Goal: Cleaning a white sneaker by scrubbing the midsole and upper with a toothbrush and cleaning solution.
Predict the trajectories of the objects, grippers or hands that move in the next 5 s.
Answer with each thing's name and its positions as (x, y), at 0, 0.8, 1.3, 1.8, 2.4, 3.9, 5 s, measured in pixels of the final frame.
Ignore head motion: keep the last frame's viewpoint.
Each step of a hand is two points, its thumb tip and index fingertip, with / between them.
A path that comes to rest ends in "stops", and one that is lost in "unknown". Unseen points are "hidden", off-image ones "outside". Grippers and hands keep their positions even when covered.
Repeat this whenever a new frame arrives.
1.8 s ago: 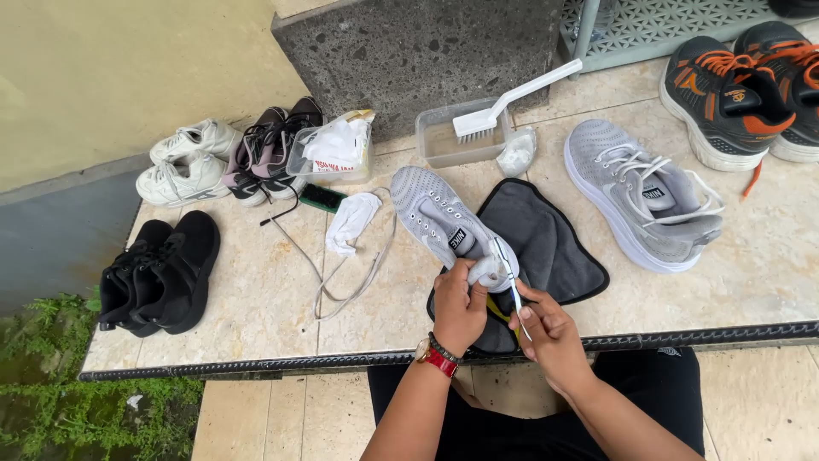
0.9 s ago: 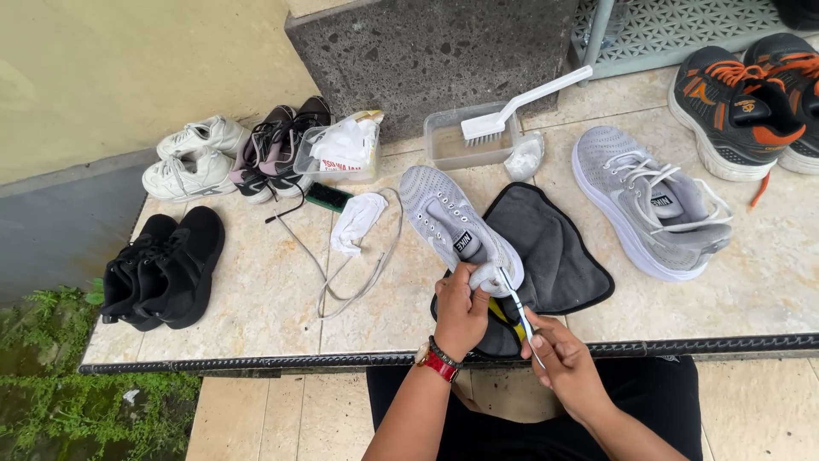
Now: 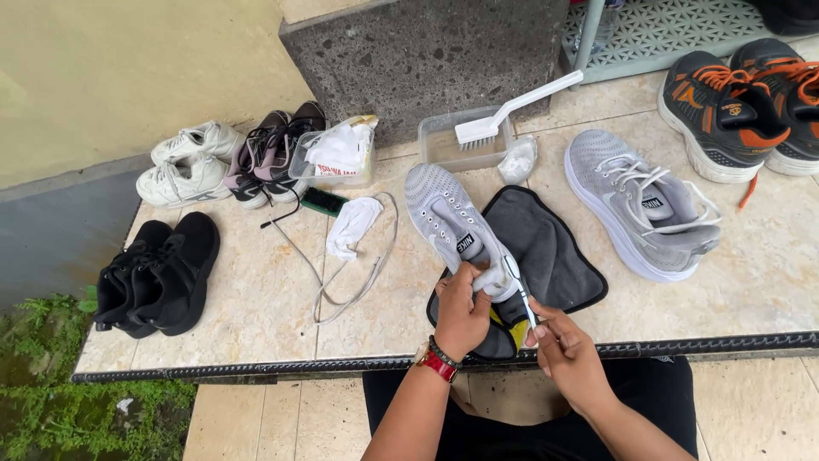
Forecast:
unlaced light grey Nike sneaker: (461, 228) (453, 234) stops
white and black toothbrush: (527, 303) (536, 184) (532, 181) (536, 183) (511, 298) (514, 295) (510, 280)
left hand: (489, 288)/(487, 282) (478, 289)/(484, 263) (471, 296)/(476, 279) (466, 298)/(470, 280) (474, 303)/(474, 290) (471, 303)/(473, 286) (478, 296)/(476, 280)
right hand: (538, 328)/(529, 301) (548, 195)/(533, 176) (542, 187)/(530, 175) (547, 195)/(541, 173) (522, 326)/(513, 288) (525, 330)/(515, 291) (529, 306)/(510, 269)

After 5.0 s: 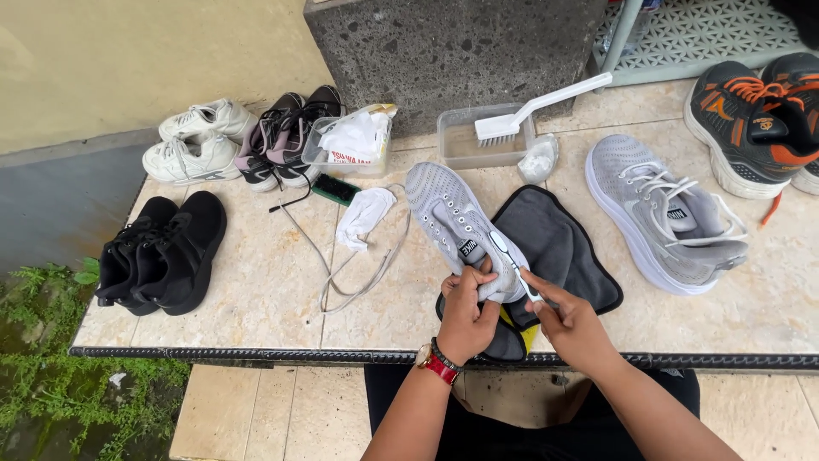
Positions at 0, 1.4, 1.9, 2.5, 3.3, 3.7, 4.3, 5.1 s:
white and black toothbrush: (525, 282) (529, 286) (535, 303) (525, 289) (527, 294) (530, 301) (526, 291) (531, 314)
right hand: (543, 309)/(525, 271) (545, 315)/(528, 277) (557, 337)/(537, 296) (538, 319)/(531, 282) (536, 323)/(532, 286) (538, 332)/(534, 294) (536, 324)/(532, 287) (541, 348)/(535, 310)

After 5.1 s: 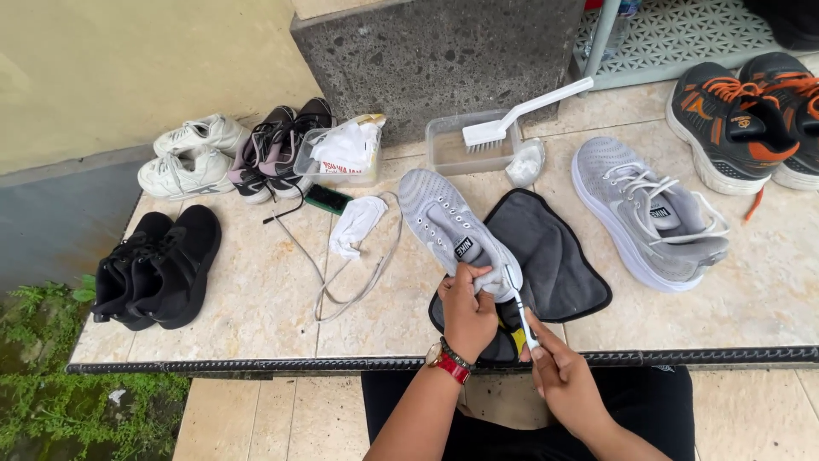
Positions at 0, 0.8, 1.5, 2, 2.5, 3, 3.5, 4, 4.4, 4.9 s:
unlaced light grey Nike sneaker: (458, 234) (452, 237) (455, 242) (446, 241) stops
white and black toothbrush: (523, 316) (520, 291) (562, 228) (486, 245) (494, 236) (489, 228) (528, 221) (559, 224) (489, 258) (510, 240)
grey and yellow microfiber cloth: (543, 266) (543, 266) (532, 269) (500, 304) (495, 299) (497, 298) (513, 291) (518, 281) (491, 302) (496, 297)
left hand: (485, 292)/(490, 275) (481, 298)/(487, 281) (472, 297)/(465, 268) (479, 300)/(476, 270) (482, 298)/(476, 267) (482, 298)/(472, 259) (479, 297)/(470, 264) (470, 302)/(463, 270) (470, 299)/(465, 267) (480, 295)/(479, 272)
right hand: (534, 349)/(528, 312) (534, 320)/(526, 281) (566, 263)/(580, 232) (478, 277)/(485, 269) (481, 262)/(487, 259) (476, 261)/(485, 251) (501, 257)/(507, 257) (528, 254)/(527, 254) (478, 286)/(486, 276) (492, 271)/(500, 266)

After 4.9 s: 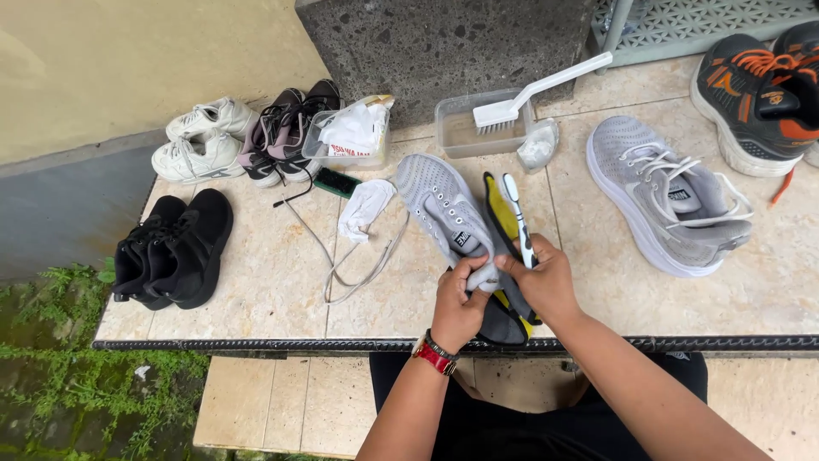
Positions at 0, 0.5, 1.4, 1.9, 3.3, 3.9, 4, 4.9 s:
white and black toothbrush: (520, 222) (534, 206) (581, 178) (552, 163) (536, 287) (526, 289) (525, 287) (529, 282)
grey and yellow microfiber cloth: (504, 279) (512, 272) (544, 256) stops
right hand: (501, 253)/(509, 248) (508, 241)/(516, 242) (582, 198)/(597, 168) (560, 175)/(553, 163) (546, 322)/(539, 294) (527, 324)/(528, 297) (527, 322)/(526, 294) (528, 316)/(531, 285)

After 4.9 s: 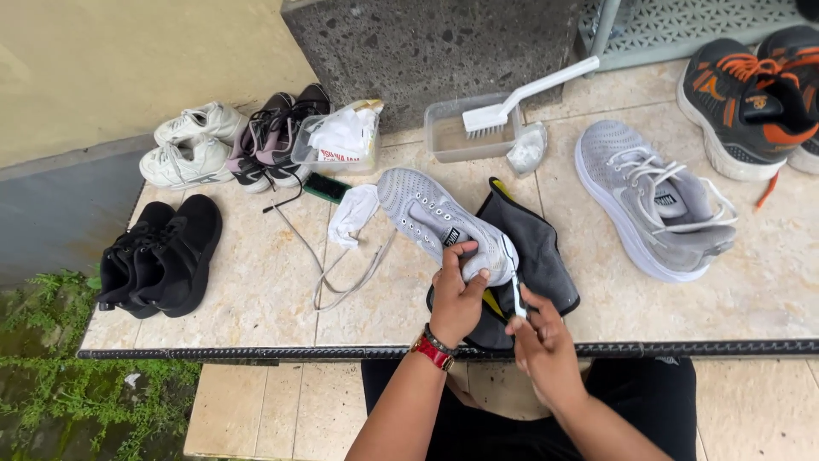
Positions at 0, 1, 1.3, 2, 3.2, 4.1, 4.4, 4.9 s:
white and black toothbrush: (516, 286) (519, 291) (517, 286) (514, 303) (517, 281) (525, 298) (520, 281) (532, 305)
right hand: (515, 319)/(518, 289) (519, 326)/(521, 291) (516, 320)/(519, 286) (517, 343)/(518, 304) (524, 312)/(521, 277) (542, 338)/(533, 299) (532, 313)/(524, 277) (554, 344)/(540, 305)

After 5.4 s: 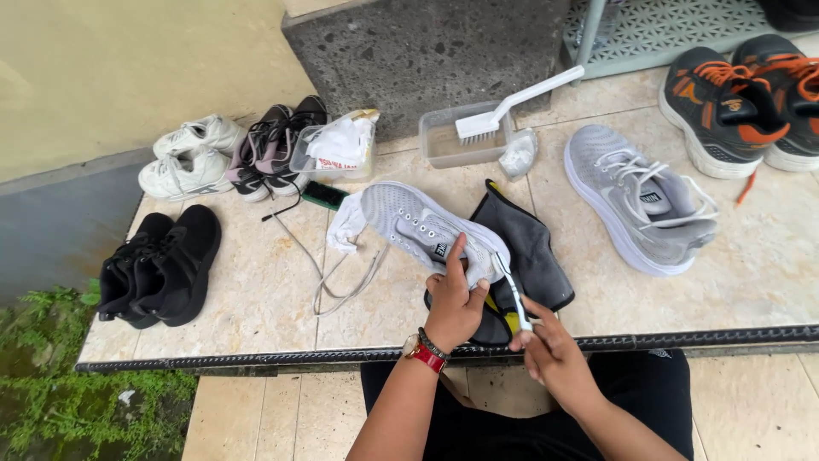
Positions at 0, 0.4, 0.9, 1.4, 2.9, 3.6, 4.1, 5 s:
white and black toothbrush: (516, 300) (517, 296) (513, 287) (507, 302) (498, 299) (501, 295) (497, 283) (505, 304)
left hand: (486, 282)/(462, 238) (490, 270)/(472, 223) (478, 251)/(474, 220) (476, 250)/(478, 220) (471, 249)/(473, 219) stops
right hand: (522, 334)/(521, 297) (518, 321)/(519, 279) (513, 308)/(516, 270) (504, 327)/(515, 291) (495, 333)/(506, 291) (501, 330)/(507, 286) (499, 314)/(503, 274) (505, 338)/(511, 296)

